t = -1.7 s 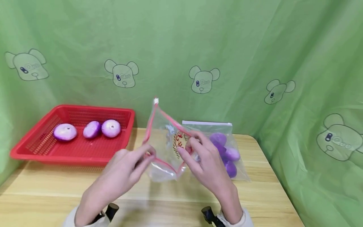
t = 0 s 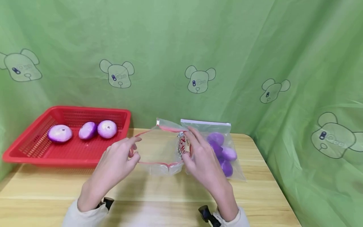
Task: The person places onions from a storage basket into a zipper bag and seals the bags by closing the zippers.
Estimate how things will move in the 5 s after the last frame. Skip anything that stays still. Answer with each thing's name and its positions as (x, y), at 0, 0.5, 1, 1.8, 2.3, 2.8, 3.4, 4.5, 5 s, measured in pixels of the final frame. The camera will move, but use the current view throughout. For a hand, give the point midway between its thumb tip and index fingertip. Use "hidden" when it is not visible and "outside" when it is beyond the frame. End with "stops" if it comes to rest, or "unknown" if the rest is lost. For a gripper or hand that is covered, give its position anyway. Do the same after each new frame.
peeled purple onion: (107, 129) (107, 129) (107, 129) (107, 129) (107, 129) (107, 129) (111, 129) (112, 137) (111, 135)
left hand: (148, 145) (149, 143) (156, 144) (154, 148) (152, 149) (152, 144) (125, 127) (122, 132) (120, 132)
right hand: (194, 141) (190, 145) (186, 144) (182, 140) (181, 137) (181, 137) (174, 138) (176, 146) (176, 141)

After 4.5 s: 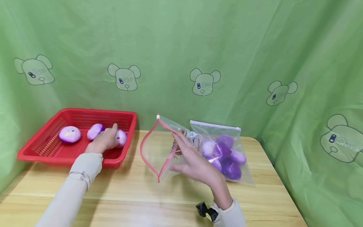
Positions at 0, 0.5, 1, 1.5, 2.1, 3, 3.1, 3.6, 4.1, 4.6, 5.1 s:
peeled purple onion: (119, 137) (117, 136) (115, 130) (118, 127) (134, 132) (167, 145) stops
left hand: (128, 133) (126, 134) (125, 129) (129, 129) (149, 135) (157, 143) (156, 142) (149, 146) (152, 147) (152, 146) (149, 147)
right hand: (180, 147) (181, 142) (182, 139) (183, 138) (185, 138) (184, 141) (184, 141) (180, 151) (174, 168) (184, 156) (198, 141)

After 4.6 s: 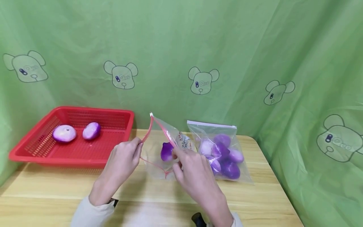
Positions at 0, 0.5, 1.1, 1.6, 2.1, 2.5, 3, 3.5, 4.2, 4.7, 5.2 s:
peeled purple onion: (91, 131) (91, 131) (91, 131) (91, 131) (91, 131) (91, 131) (93, 130) (94, 129) (95, 134) (101, 133) (106, 132)
left hand: (150, 146) (147, 147) (143, 145) (146, 145) (135, 135) (120, 131) (109, 127) (105, 128) (109, 134) (114, 132) (117, 130)
right hand: (183, 156) (197, 141) (190, 142) (182, 146) stops

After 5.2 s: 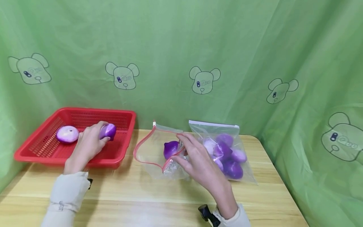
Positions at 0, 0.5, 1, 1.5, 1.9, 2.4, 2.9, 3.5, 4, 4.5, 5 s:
clear bag with red zipper: (161, 150) (162, 150) (162, 149) (161, 151) (164, 151) (166, 153) (164, 154) (167, 151) (166, 142) (166, 145) (164, 145)
peeled purple onion: (171, 149) (171, 149) (171, 149) (171, 149) (171, 149) (171, 149) (171, 149) (171, 149) (165, 134) (164, 139) (174, 140)
peeled purple onion: (108, 132) (112, 128) (118, 130) (133, 134) (151, 143) (159, 153) (166, 159) (166, 159) (163, 146) (162, 150) (169, 152)
left hand: (119, 130) (122, 128) (129, 131) (144, 136) (160, 145) (169, 152) (169, 159) (166, 157) (159, 153) (156, 152) (155, 153)
right hand: (183, 145) (183, 144) (183, 144) (180, 146) (181, 146) (183, 145) (183, 145) (187, 139) (199, 133) (199, 134) (183, 140)

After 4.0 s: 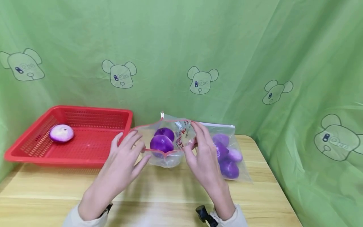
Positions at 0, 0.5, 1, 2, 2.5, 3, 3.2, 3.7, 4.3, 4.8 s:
clear bag with red zipper: (165, 143) (165, 145) (163, 145) (158, 148) (159, 148) (161, 148) stops
peeled purple onion: (164, 134) (162, 139) (172, 140) stops
peeled purple onion: (162, 146) (161, 150) (169, 151) stops
peeled purple onion: (62, 133) (62, 133) (62, 133) (62, 133) (62, 133) (66, 133) (66, 133) (66, 134) (70, 135) (75, 130)
left hand: (157, 153) (155, 152) (153, 153) (121, 132) (101, 131) (84, 133) (79, 134) (76, 134) (84, 133) (89, 126)
right hand: (198, 133) (198, 134) (181, 140) (180, 139) (181, 139) (183, 139) (183, 139) (185, 139) stops

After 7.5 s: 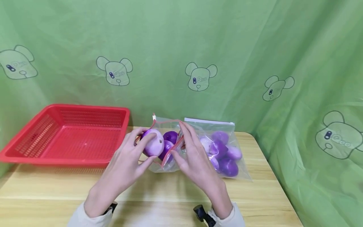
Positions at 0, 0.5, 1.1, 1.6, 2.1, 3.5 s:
clear bag with red zipper: (163, 146) (164, 150) (165, 163) (172, 156) (162, 146) (160, 142)
peeled purple onion: (171, 137) (171, 137) (163, 152) (161, 151) (151, 157) (151, 157)
peeled purple onion: (166, 150) (166, 150) (172, 164) (169, 159) (164, 157) (166, 154)
peeled purple onion: (152, 143) (158, 157) (164, 176) (179, 167) (176, 146) (182, 141)
left hand: (166, 146) (165, 147) (164, 147) (150, 142) (130, 131) (135, 130)
right hand: (184, 136) (185, 133) (185, 139) (188, 167) (206, 142) (203, 116)

